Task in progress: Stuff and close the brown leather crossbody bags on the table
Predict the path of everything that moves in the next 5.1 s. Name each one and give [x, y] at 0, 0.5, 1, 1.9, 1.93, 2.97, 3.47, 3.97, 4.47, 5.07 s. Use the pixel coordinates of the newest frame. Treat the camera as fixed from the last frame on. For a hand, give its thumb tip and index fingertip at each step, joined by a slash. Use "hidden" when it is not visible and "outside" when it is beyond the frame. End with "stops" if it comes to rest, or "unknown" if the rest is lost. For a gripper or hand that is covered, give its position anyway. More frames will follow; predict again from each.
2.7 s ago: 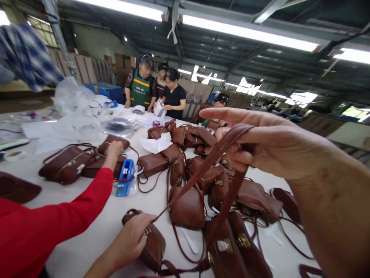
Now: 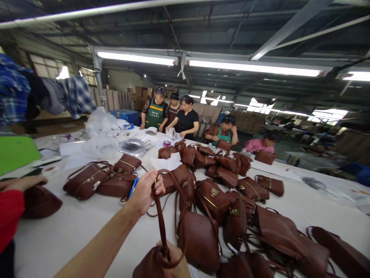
brown leather crossbody bag: [150, 266] [145, 269] [162, 258] [130, 258] [131, 257] [128, 244] [94, 277] outside outside [127, 267]
left hand: [161, 167]/[158, 178] [146, 162]/[141, 173] [138, 159]/[130, 170] [200, 232]/[193, 230] [202, 238]/[196, 235] [120, 184]/[117, 182] [83, 249]/[83, 251] unknown
right hand: [161, 250]/[157, 252] [154, 256]/[152, 246] [161, 227]/[155, 225] [163, 257]/[162, 256] [168, 261]/[168, 260] unknown

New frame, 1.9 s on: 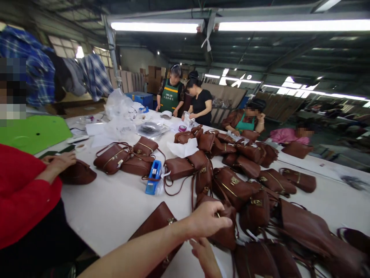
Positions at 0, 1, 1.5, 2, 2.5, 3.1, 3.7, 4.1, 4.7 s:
brown leather crossbody bag: [156, 229] [161, 224] [133, 248] [140, 245] [144, 244] [151, 234] [145, 242] stops
left hand: [230, 225]/[223, 222] [148, 166]/[145, 163] [121, 223]/[120, 223] unknown

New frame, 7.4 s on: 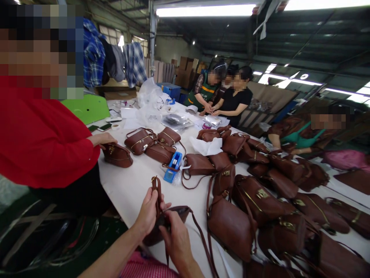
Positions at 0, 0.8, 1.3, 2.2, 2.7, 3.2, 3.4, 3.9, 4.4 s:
brown leather crossbody bag: [165, 225] [166, 223] [168, 222] [168, 223] [169, 222] [169, 223] [169, 223] [171, 220] [167, 233]
left hand: [160, 189]/[160, 192] [152, 182]/[152, 185] [175, 206]/[175, 209] [167, 210]/[165, 208] [166, 193]/[163, 198] [169, 191]/[170, 198] [169, 192]/[170, 199] [165, 191]/[160, 189] [148, 173]/[143, 183]
right hand: [164, 228]/[163, 217] [171, 241]/[169, 253] [181, 219]/[183, 235] [194, 227]/[196, 231] [200, 209]/[193, 215] [164, 212]/[163, 221] [160, 212]/[160, 224] [161, 232]/[164, 231] [192, 228]/[192, 242]

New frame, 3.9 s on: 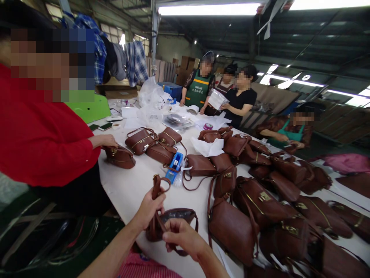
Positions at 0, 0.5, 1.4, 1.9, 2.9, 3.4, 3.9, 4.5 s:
brown leather crossbody bag: [172, 224] [168, 237] [171, 239] [172, 237] [163, 230] [161, 227] [175, 224] [171, 220]
left hand: [166, 194]/[161, 191] [149, 175]/[144, 185] [183, 228]/[180, 232] [173, 245]/[181, 234] [162, 232]/[165, 230] [160, 232]/[165, 227] [171, 212]/[170, 212] [180, 203]/[173, 209]
right hand: [162, 236]/[164, 234] [193, 232]/[193, 247] [192, 222]/[192, 235] [186, 233]/[187, 220] [172, 219]/[171, 216] [169, 220]/[169, 219] [212, 229]/[207, 227] [242, 275]/[232, 271]

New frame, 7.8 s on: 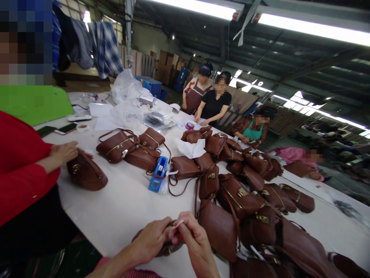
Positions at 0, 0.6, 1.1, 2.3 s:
brown leather crossbody bag: [162, 242] [160, 242] [163, 240] [174, 240]
white tissue paper strip: [176, 226] [172, 223] [173, 227] [175, 218]
left hand: [175, 226]/[173, 235] [170, 220]/[171, 227] [169, 221]/[173, 224] [167, 225]/[169, 232]
right hand: [179, 224]/[173, 231] [173, 218]/[174, 231] [170, 217]/[170, 231] [178, 201]/[178, 208]

